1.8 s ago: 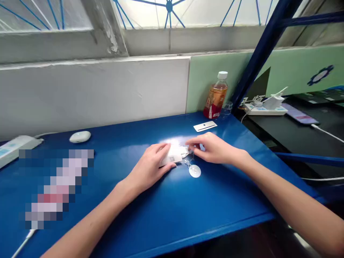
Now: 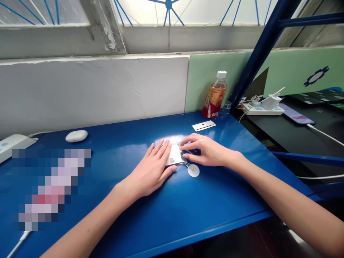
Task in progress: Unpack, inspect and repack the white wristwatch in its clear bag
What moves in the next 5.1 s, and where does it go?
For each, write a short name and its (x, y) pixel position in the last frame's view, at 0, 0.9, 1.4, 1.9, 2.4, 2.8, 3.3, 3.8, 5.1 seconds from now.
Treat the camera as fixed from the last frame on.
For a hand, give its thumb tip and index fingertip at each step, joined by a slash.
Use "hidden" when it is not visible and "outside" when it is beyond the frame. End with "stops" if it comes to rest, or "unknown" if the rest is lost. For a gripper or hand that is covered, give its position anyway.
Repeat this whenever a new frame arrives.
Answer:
clear plastic bag with round tag: (174, 154) (174, 155) (175, 153) (176, 149) (179, 152) (180, 155) (185, 160) (185, 161) (175, 160)
white wristwatch: hidden hidden hidden hidden (181, 153) (182, 156) (184, 159) (185, 159) (176, 158)
left hand: (177, 167)/(174, 146) (175, 165)/(175, 146) (174, 163)/(173, 146) (174, 159)/(176, 140) (173, 154)/(178, 148) (175, 155)/(174, 152) (164, 154)/(168, 157) (169, 157)/(170, 156) (164, 167)/(171, 144)
right hand: (185, 157)/(179, 154) (183, 161)/(176, 159) (185, 155)/(178, 157) (189, 144)/(178, 142) (188, 139)/(186, 139) (185, 140)/(184, 141) (187, 142)/(184, 144) (186, 147)/(183, 135) (191, 164)/(183, 150)

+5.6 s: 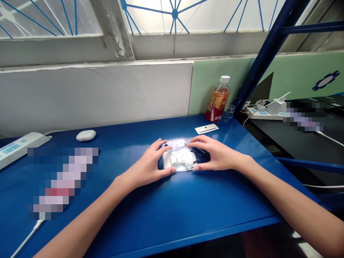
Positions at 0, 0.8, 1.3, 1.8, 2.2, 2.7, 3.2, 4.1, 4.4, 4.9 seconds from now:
clear plastic bag with round tag: (179, 159) (182, 161) (186, 165) (181, 161) (184, 153) (181, 157) (180, 159) (185, 169) (182, 168) (182, 160)
white wristwatch: (181, 158) (184, 160) (187, 164) (184, 159) hidden hidden hidden hidden hidden hidden
left hand: (175, 170)/(173, 150) (177, 179)/(173, 155) (180, 183)/(176, 156) (178, 173)/(178, 152) (172, 156)/(180, 151) (178, 171)/(178, 146) (176, 170)/(180, 149) (187, 184)/(182, 154) (176, 175)/(177, 149) (180, 171)/(182, 151)
right hand: (195, 171)/(186, 147) (195, 164)/(189, 144) (195, 167)/(186, 145) (197, 171)/(187, 151) (199, 151)/(191, 147) (191, 150)/(190, 149) (193, 167)/(186, 151) (196, 184)/(183, 152) (191, 166)/(187, 152) (191, 163)/(187, 148)

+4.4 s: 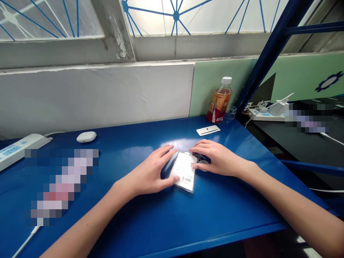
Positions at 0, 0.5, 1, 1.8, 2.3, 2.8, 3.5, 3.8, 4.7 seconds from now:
clear plastic bag with round tag: (184, 171) (183, 163) (185, 164) (184, 163) (184, 163) (181, 163) (179, 161) stops
white wristwatch: hidden hidden hidden hidden (193, 161) (191, 161) (193, 157) (195, 158) (198, 155)
left hand: (178, 178)/(179, 152) (182, 173)/(184, 153) (179, 172)/(185, 154) (179, 173)/(185, 155) (177, 172)/(182, 154) (182, 175)/(178, 151) (180, 170)/(176, 153) (182, 171)/(178, 153) (179, 172)/(177, 152)
right hand: (192, 168)/(188, 154) (193, 166)/(188, 150) (198, 162)/(186, 155) (194, 164)/(184, 159) (202, 158)/(194, 158) (198, 164)/(192, 161) (201, 160)/(199, 157) (198, 166)/(192, 156) (207, 144)/(205, 144)

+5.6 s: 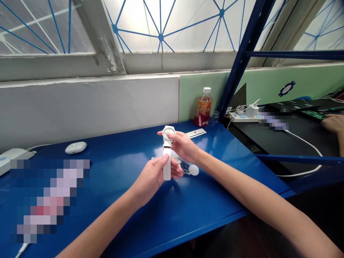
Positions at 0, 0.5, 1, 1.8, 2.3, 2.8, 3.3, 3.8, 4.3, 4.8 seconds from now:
white wristwatch: (168, 147) (172, 153) (171, 153) (171, 154) (171, 153) (172, 151) (174, 155) (174, 157) (175, 157) (173, 146)
left hand: (171, 155)/(180, 170) (177, 160)/(185, 170) (177, 159)/(186, 169) (177, 158)/(188, 171) (178, 160)/(187, 170) (177, 160)/(181, 164) (178, 162)/(191, 170) (180, 164)/(188, 170) (182, 167)/(192, 174) (178, 163)/(182, 155)
right hand: (166, 134)/(160, 135) (169, 137)/(156, 139) (169, 138)/(155, 142) (174, 133)/(156, 143) (174, 132)/(156, 142) (176, 134)/(164, 135) (175, 136)/(170, 142) (168, 144)/(157, 141) (170, 146)/(159, 143) (178, 129)/(169, 126)

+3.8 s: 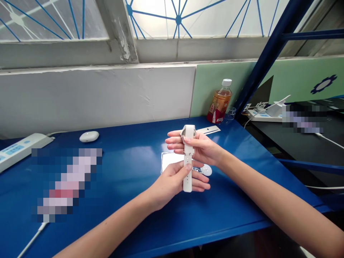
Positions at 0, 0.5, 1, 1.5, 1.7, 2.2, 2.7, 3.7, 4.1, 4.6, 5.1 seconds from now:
white wristwatch: (188, 153) (189, 154) (187, 141) (180, 141) (182, 142) (187, 147) (185, 147) (193, 148) (192, 149) (191, 148) (189, 145)
left hand: (194, 161)/(202, 168) (197, 164)/(207, 173) (194, 161)/(197, 151) (188, 154)/(183, 142) (189, 153)/(187, 149) (195, 156)/(197, 165) (192, 155)/(195, 165) (198, 160)/(205, 167) (198, 158)/(204, 169) (196, 158)/(200, 167) (188, 155)/(190, 166)
right hand: (182, 139)/(170, 134) (184, 141)/(172, 137) (193, 123)/(183, 119) (186, 135)/(181, 139) (183, 137)/(177, 135) (197, 118)/(174, 120) (185, 141)/(170, 132) (192, 140)/(174, 139) (190, 144)/(175, 138) (203, 126)/(177, 131) (203, 125)/(182, 130)

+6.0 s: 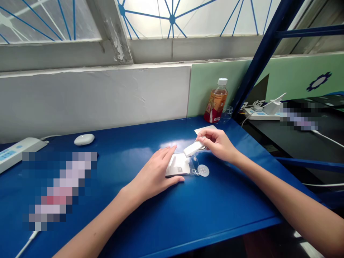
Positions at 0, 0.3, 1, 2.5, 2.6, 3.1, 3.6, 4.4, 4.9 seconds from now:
clear plastic bag with round tag: (180, 165) (179, 161) (177, 160) (180, 159) (180, 159) (185, 160) (182, 160) (182, 161) (181, 163)
white wristwatch: (195, 147) (198, 150) (191, 155) (186, 156) (186, 156) hidden hidden hidden hidden
left hand: (183, 178)/(180, 147) (181, 171)/(179, 148) (178, 170)/(177, 148) (178, 167)/(181, 150) (178, 167)/(181, 152) (180, 169)/(183, 154) stops
right hand: (198, 138)/(199, 143) (204, 142)/(203, 145) (196, 159)/(193, 152) (198, 155)/(186, 151) (197, 157)/(182, 148) (202, 147)/(192, 145) (189, 168)/(186, 160) (192, 166)/(186, 166) (189, 171)/(186, 169)

